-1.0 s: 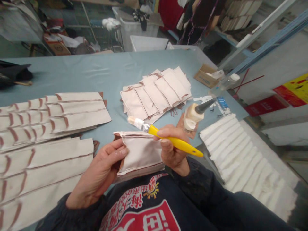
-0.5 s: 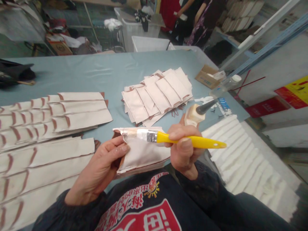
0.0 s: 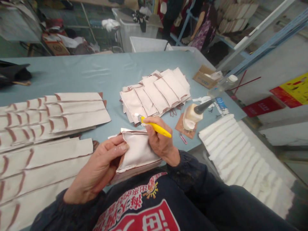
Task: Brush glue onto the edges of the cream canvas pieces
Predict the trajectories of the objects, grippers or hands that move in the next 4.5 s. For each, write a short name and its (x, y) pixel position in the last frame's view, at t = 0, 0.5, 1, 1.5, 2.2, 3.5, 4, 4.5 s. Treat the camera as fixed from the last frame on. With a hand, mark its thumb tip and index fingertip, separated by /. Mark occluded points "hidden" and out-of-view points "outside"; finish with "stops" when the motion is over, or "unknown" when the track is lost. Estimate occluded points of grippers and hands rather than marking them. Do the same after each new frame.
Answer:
yellow-handled glue brush: (152, 125) (161, 113) (182, 149) (161, 139) (164, 131) (149, 138) (151, 140) (157, 138)
cream canvas piece with brown trim: (139, 151) (146, 144) (140, 158) (138, 151) (134, 144) (120, 163) (124, 160) (127, 157)
left hand: (138, 152)/(141, 135) (136, 161)/(137, 170) (136, 167)/(132, 178) (136, 158)/(136, 155) (109, 141)/(113, 128) (106, 188)/(106, 178) unknown
right hand: (150, 125)/(144, 123) (158, 110)/(153, 111) (174, 147)/(168, 148) (167, 125)/(160, 136) (171, 126)/(162, 130) (150, 130)/(150, 136) (151, 132)/(151, 137) (158, 133)/(156, 137)

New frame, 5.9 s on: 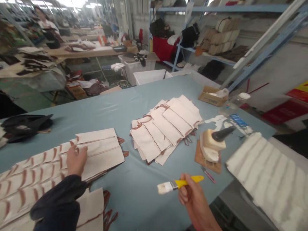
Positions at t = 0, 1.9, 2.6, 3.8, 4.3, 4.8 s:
yellow-handled glue brush: (180, 184) (190, 198) outside hidden outside outside
cream canvas piece with brown trim: (99, 149) (100, 157) stops
cream canvas piece with brown trim: hidden (167, 202) outside outside outside outside
left hand: (87, 144)/(80, 142) (146, 192)/(150, 187) outside/(140, 221) outside outside outside
right hand: (187, 173)/(180, 180) (177, 218)/(173, 211) outside unknown

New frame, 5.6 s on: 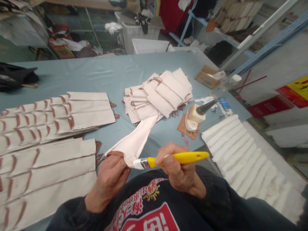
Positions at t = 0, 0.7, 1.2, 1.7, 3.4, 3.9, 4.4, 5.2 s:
yellow-handled glue brush: (168, 160) (174, 151) (173, 146) (155, 146) (160, 143) (157, 154) (161, 145) (156, 122)
cream canvas piece with brown trim: (132, 142) (133, 139) (134, 138) (134, 139) (141, 149) (137, 149) (138, 149) (136, 151)
left hand: (126, 161)/(133, 167) (129, 156)/(135, 160) (130, 157)/(136, 159) (131, 158)/(136, 163) (128, 149)/(128, 149) (131, 150)/(126, 153) (128, 150)/(127, 151) (132, 177)/(135, 190)
right hand: (165, 153)/(156, 160) (164, 147)/(156, 154) (172, 139)/(161, 149) (159, 133)/(154, 146) (160, 141)/(148, 146) (146, 159)/(146, 155) (153, 152)/(150, 151) (150, 125)/(145, 120)

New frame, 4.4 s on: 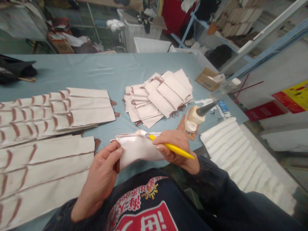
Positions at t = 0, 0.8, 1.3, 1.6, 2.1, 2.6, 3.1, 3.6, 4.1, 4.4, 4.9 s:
yellow-handled glue brush: (165, 144) (158, 121) (155, 130) (179, 122) (164, 128) (171, 137) (155, 135) (170, 137) (170, 172) (172, 168) (159, 139)
cream canvas piece with brown trim: (140, 148) (138, 150) (143, 150) (140, 145) (144, 156) (145, 162) (144, 160) (128, 144) (125, 141) (129, 141) (126, 142)
left hand: (130, 148)/(128, 149) (133, 175)/(136, 188) (140, 156)/(137, 157) (135, 146)/(135, 149) (134, 151)/(130, 159) (136, 158)/(139, 154) (135, 158)/(131, 162) (122, 153)/(121, 168) (126, 155)/(128, 165) (127, 157)/(126, 173) (126, 156)/(129, 168)
right hand: (156, 150)/(152, 149) (152, 123)/(147, 119) (148, 133)/(142, 127) (183, 120)/(167, 122) (160, 125)/(151, 131) (160, 132)/(152, 140) (145, 136)/(142, 143) (164, 135)/(154, 136) (152, 177)/(146, 177) (154, 168)/(149, 173) (159, 129)/(154, 142)

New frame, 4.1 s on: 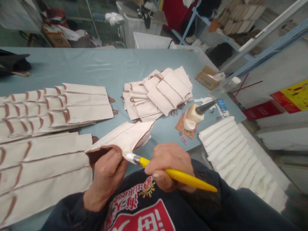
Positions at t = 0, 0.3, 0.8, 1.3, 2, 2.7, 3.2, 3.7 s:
yellow-handled glue brush: (168, 171) (171, 168) (158, 137) (154, 136) (165, 128) (156, 133) (158, 134) (170, 140)
cream canvas piece with brown trim: (123, 139) (127, 139) (124, 140) (119, 145) (134, 149) (137, 154) (137, 150) (152, 142)
left hand: (124, 153)/(126, 163) (125, 156)/(124, 171) (124, 155)/(126, 166) (127, 156)/(134, 158) (128, 150)/(129, 148) (131, 154)/(127, 156) (128, 157)/(135, 147) (143, 142)/(143, 139)
right hand: (150, 177)/(144, 176) (152, 167)/(148, 172) (158, 128)/(153, 140) (143, 132)/(146, 148) (168, 120)/(161, 131) (153, 134)/(147, 136) (154, 136)/(148, 132) (169, 146)/(161, 141)

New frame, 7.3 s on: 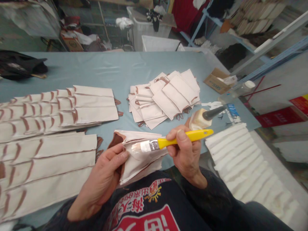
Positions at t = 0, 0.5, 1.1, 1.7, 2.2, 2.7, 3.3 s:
yellow-handled glue brush: (171, 141) (174, 148) (168, 154) (180, 141) (174, 142) (169, 144) (175, 138)
cream canvas piece with brown trim: (141, 157) (142, 158) (143, 163) (130, 143) (137, 146) stops
left hand: (138, 156)/(139, 146) (143, 158)/(143, 144) (139, 157)/(144, 147) (134, 162)/(142, 161) (135, 162)/(144, 160) (135, 162)/(144, 158) (132, 162)/(138, 154)
right hand: (180, 130)/(167, 142) (179, 151)/(166, 148) (172, 159)/(159, 156) (184, 129)/(173, 140) (177, 127)/(170, 142) (175, 130)/(168, 142) (183, 124)/(175, 134)

